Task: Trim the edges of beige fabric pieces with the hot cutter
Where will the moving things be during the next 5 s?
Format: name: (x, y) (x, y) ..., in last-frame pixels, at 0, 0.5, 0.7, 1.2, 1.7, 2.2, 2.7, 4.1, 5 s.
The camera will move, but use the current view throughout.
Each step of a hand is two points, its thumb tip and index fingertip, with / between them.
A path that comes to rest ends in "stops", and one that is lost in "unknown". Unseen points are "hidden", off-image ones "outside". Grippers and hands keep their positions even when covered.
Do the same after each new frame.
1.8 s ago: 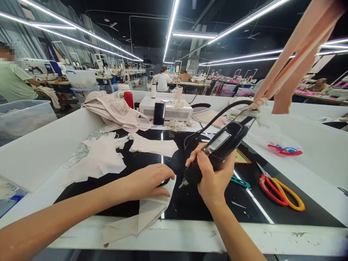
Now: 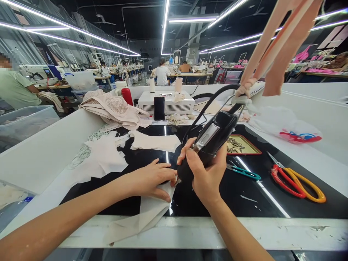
black handheld hot cutter: (209, 144) (209, 147) (208, 147) (207, 152) (216, 148) (214, 156) (223, 164) (189, 138) (210, 145)
beige fabric piece: (149, 210) (149, 210) (149, 211) (148, 213) (155, 198) (152, 201) (150, 205) (152, 208) (150, 208)
left hand: (170, 201)/(172, 191) (169, 201)/(175, 190) (168, 201)/(175, 190) (168, 206)/(175, 189) (152, 198)/(164, 200) (163, 180)/(169, 181) (160, 184)/(165, 186) (157, 186)/(162, 189) (161, 191)/(167, 192)
right hand: (184, 148)/(199, 139) (184, 154)/(201, 141) (182, 154)/(198, 143) (182, 158)/(197, 147) (183, 153)/(207, 143) (184, 165)/(202, 150) (193, 169)/(205, 159) (168, 142)/(188, 125) (182, 148)/(206, 133)

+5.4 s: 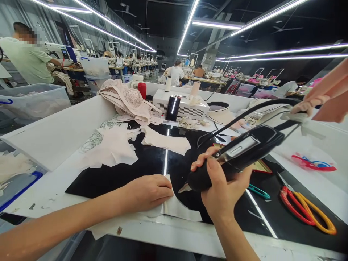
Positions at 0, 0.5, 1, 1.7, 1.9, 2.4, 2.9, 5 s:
black handheld hot cutter: (237, 157) (230, 157) (235, 162) (269, 175) (274, 179) (271, 176) (253, 170) (264, 142)
beige fabric piece: (154, 207) (154, 209) (155, 208) (151, 193) (149, 192) (148, 192) (148, 192) (165, 141)
left hand: (171, 197)/(173, 199) (166, 199)/(173, 201) (166, 200)/(173, 202) (179, 207)/(184, 207) (178, 208)/(183, 207) (173, 209)/(182, 210) (170, 206)/(180, 208) (158, 128)/(155, 124)
right hand: (205, 153)/(225, 151) (196, 157)/(220, 148) (201, 162)/(223, 156) (229, 173)/(259, 171) (231, 175)/(262, 174) (231, 172)/(260, 171) (215, 167)/(241, 156) (178, 135)/(175, 135)

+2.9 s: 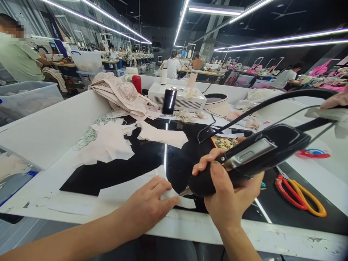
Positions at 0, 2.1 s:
black handheld hot cutter: (249, 159) (260, 132)
beige fabric piece: (144, 186) (162, 135)
left hand: (166, 199)/(177, 199) (153, 122)/(151, 119)
right hand: (209, 158)/(236, 146) (174, 128)/(172, 129)

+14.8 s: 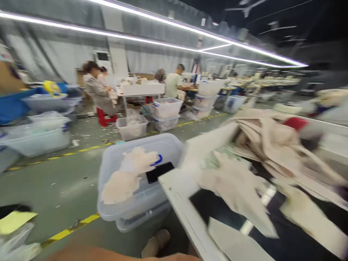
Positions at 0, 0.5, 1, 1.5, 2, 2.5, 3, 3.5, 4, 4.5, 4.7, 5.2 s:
beige fabric piece: (239, 245) (229, 241) (230, 236) (231, 236) (236, 243) stops

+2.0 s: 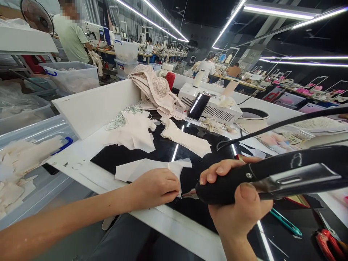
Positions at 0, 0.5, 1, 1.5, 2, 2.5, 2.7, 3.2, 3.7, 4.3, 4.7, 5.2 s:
black handheld hot cutter: (275, 178) (265, 175) (265, 175) (262, 175) (263, 176) (262, 175) (262, 176) (262, 176) (262, 176) (258, 171) stops
left hand: (178, 191)/(178, 197) (181, 191)/(180, 194) (175, 188)/(178, 196) (172, 188)/(175, 196) (177, 189)/(174, 192) (178, 188)/(176, 190) (177, 187)/(176, 192) (173, 188)/(177, 194) (176, 198)/(177, 193) (175, 196)/(177, 193) stops
right hand: (237, 175)/(245, 162) (228, 174)/(239, 161) (231, 175)/(240, 161) (231, 176)/(240, 160) (228, 175)/(239, 160) (229, 175)/(239, 161) (230, 175)/(239, 161) (228, 175)/(238, 160) (229, 176)/(239, 161) (226, 170)/(237, 158) (227, 171)/(238, 158) (228, 174)/(237, 159)

